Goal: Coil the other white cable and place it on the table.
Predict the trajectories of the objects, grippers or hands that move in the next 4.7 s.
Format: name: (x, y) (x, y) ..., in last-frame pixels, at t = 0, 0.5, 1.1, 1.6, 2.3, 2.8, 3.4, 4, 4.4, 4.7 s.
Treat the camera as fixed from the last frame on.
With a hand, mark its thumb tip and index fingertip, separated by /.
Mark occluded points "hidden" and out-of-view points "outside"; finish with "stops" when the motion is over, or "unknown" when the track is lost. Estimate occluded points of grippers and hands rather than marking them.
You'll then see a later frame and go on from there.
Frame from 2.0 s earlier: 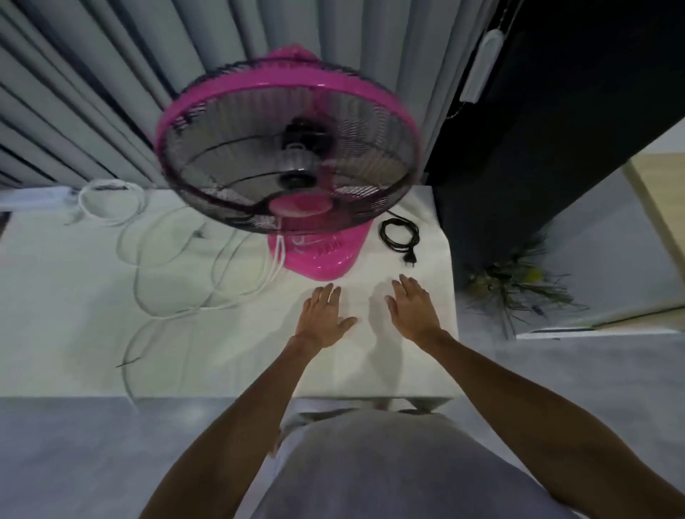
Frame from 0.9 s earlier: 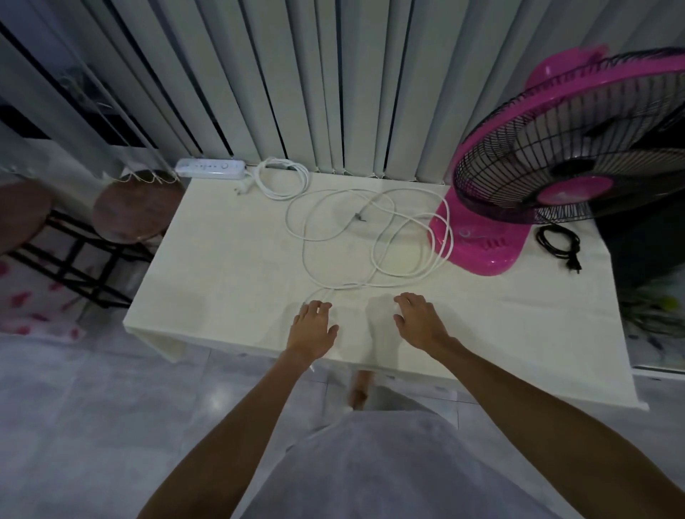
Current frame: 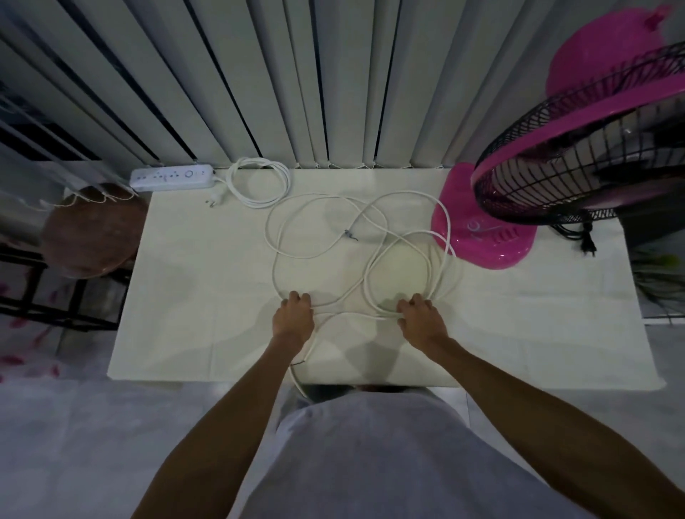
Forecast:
long white cable: (362, 260) (349, 270) (337, 282) (318, 281) (313, 287) (305, 275) (299, 279) (217, 269) (254, 269) (267, 297)
left hand: (306, 308)/(303, 302) (301, 344)/(291, 323) (270, 293)/(276, 313) (187, 252)/(185, 253) (274, 253)/(284, 269) (255, 236)/(260, 247) (247, 232)/(245, 249) outside outside (165, 207)/(186, 222)
right hand: (404, 317)/(404, 306) (378, 345)/(377, 342) (357, 313)/(370, 314) (399, 304)/(404, 303) (283, 259)/(304, 235) (308, 214)/(296, 230) (291, 227)/(293, 248) (246, 307)/(245, 288) (269, 262)/(269, 263) (192, 260)/(208, 250)

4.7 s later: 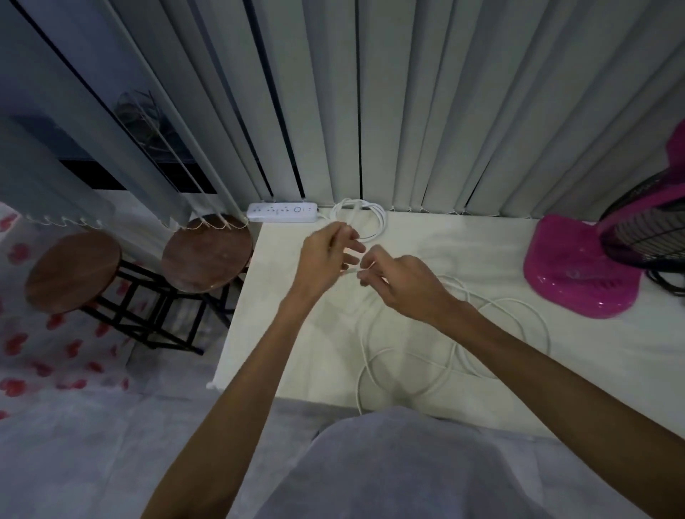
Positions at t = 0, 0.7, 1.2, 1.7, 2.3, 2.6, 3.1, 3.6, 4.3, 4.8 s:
long white cable: (401, 316) (393, 297) (352, 244) (366, 249) (399, 275) (390, 270) (342, 254) (379, 283) (380, 294) (366, 270)
left hand: (344, 227)/(354, 241) (338, 210)/(346, 221) (205, 173)/(214, 175) (246, 185)/(263, 201) (357, 195)/(369, 221) (335, 198)/(342, 217) (230, 197)/(237, 201) (349, 230)/(352, 247) (378, 270)/(347, 273) (306, 202)/(308, 224)
right hand: (361, 272)/(369, 266) (404, 233)/(375, 268) (382, 306)/(392, 314) (403, 289)/(409, 301) (415, 177)/(412, 192) (401, 223)/(407, 235) (421, 319)/(425, 321) (369, 301)/(383, 309) (435, 242)/(442, 232) (425, 271)/(432, 271)

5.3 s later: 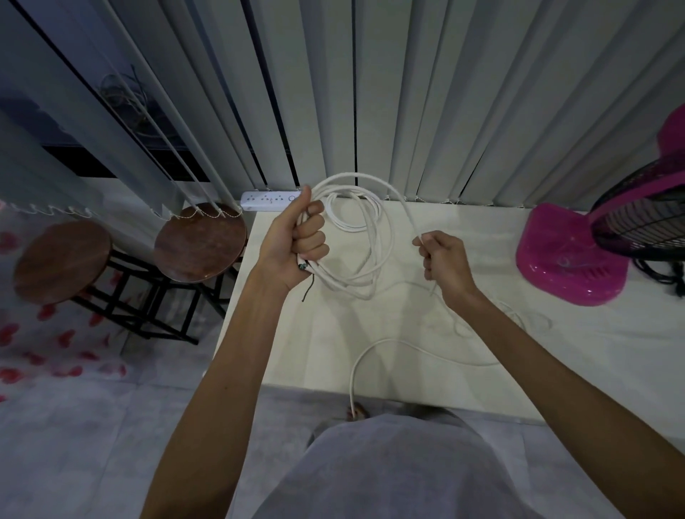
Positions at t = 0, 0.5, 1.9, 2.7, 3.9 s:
long white cable: (364, 251) (338, 235) (419, 258) (362, 188) (417, 218)
left hand: (308, 191)/(312, 214) (246, 198)/(250, 224) (389, 228)/(397, 221) (295, 133)/(310, 159) (389, 174)/(372, 191)
right hand: (425, 238)/(414, 246) (411, 291)/(415, 276) (444, 228)/(437, 225) (422, 297)/(426, 301) (429, 210)/(417, 191)

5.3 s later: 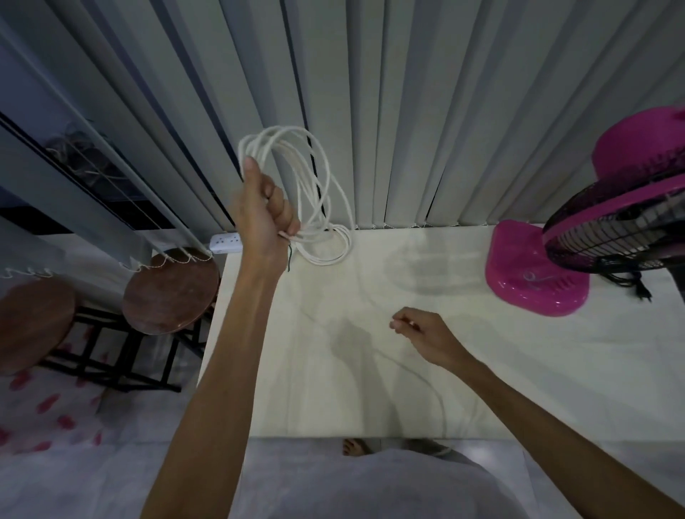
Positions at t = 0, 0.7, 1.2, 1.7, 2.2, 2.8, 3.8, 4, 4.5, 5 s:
long white cable: (298, 190) (377, 261) (362, 258) (343, 224) (334, 211) (359, 236) (397, 292) (396, 284) (396, 300) (468, 341)
left hand: (250, 160)/(266, 199) (352, 212)/(337, 243) (332, 200)/(331, 230) (279, 193)/(297, 221) (262, 199)/(288, 225) (348, 202)/(347, 216) (386, 256)/(394, 261) (389, 248)/(389, 252) (383, 247)/(389, 255) (464, 289)/(461, 298)
right hand: (394, 322)/(394, 328) (393, 242)/(388, 235) (413, 257)/(403, 265) (427, 285)/(421, 281) (404, 303)/(393, 296) (378, 291)/(383, 280) (402, 209)/(407, 231) (426, 209)/(428, 230) (443, 245)/(425, 255) (495, 317)/(482, 315)

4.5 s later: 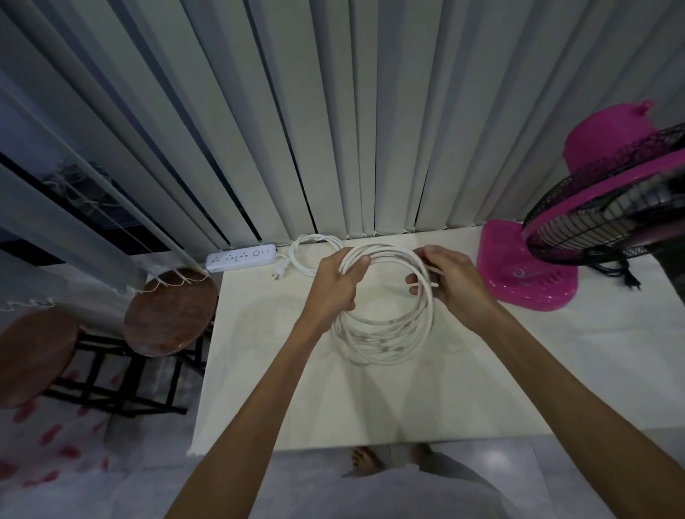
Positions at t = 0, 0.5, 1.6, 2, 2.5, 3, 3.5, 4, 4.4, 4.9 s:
long white cable: (383, 304) (455, 339) outside outside outside outside outside (681, 351) (661, 321) (650, 321)
left hand: (366, 254)/(372, 262) (448, 289)/(447, 298) outside outside outside outside/(679, 304) outside/(676, 303) outside/(639, 314) (664, 338)/(615, 304) (642, 342)/(613, 305)
right hand: (425, 248)/(408, 259) (480, 314)/(468, 313) outside outside outside outside outside outside (676, 323)/outside (668, 330)/outside

